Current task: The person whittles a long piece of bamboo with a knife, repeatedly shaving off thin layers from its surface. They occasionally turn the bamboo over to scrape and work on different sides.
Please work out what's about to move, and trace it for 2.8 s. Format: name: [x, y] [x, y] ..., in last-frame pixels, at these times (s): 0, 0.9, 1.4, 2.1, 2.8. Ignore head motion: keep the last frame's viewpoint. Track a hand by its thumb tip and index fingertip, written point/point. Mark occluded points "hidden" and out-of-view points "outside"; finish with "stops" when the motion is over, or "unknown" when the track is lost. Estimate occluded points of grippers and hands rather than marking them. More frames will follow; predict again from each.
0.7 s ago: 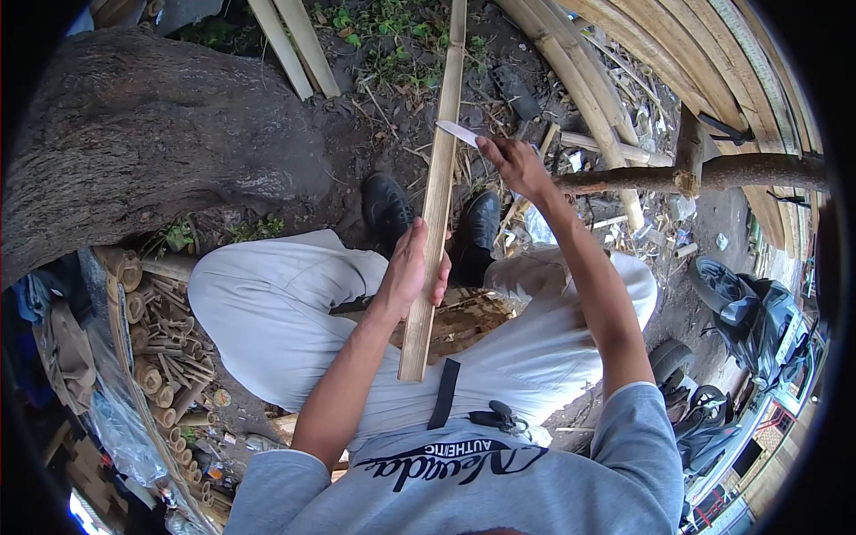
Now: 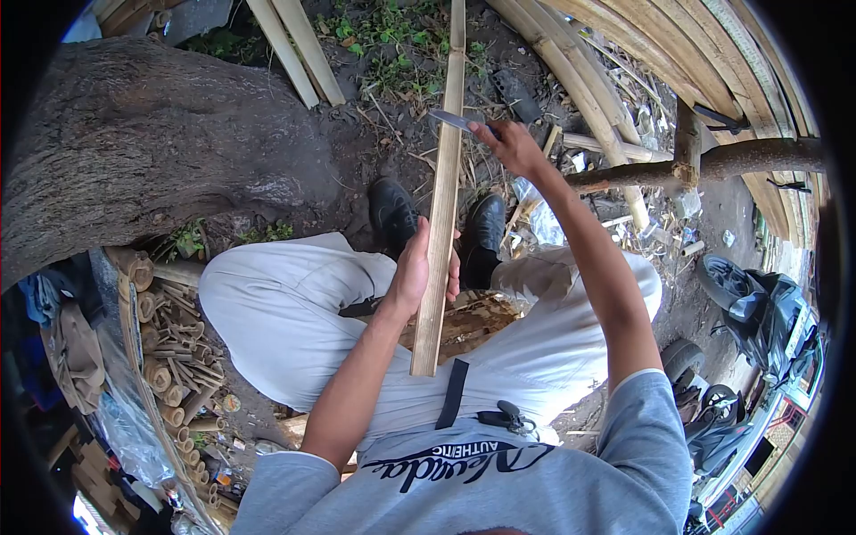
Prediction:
long flat bamboo strip: [445, 186] [452, 187] [451, 193] [460, 197] [452, 196]
knife with blue handle: [468, 124] [468, 185] [471, 196] [477, 202] [473, 170]
left hand: [418, 214]/[458, 236] [417, 215]/[456, 247] [413, 220]/[458, 251] [425, 220]/[463, 252] [416, 240]/[454, 263]
right hand: [473, 125]/[486, 135] [473, 191]/[490, 204] [473, 203]/[481, 213] [483, 210]/[494, 232] [478, 174]/[490, 190]

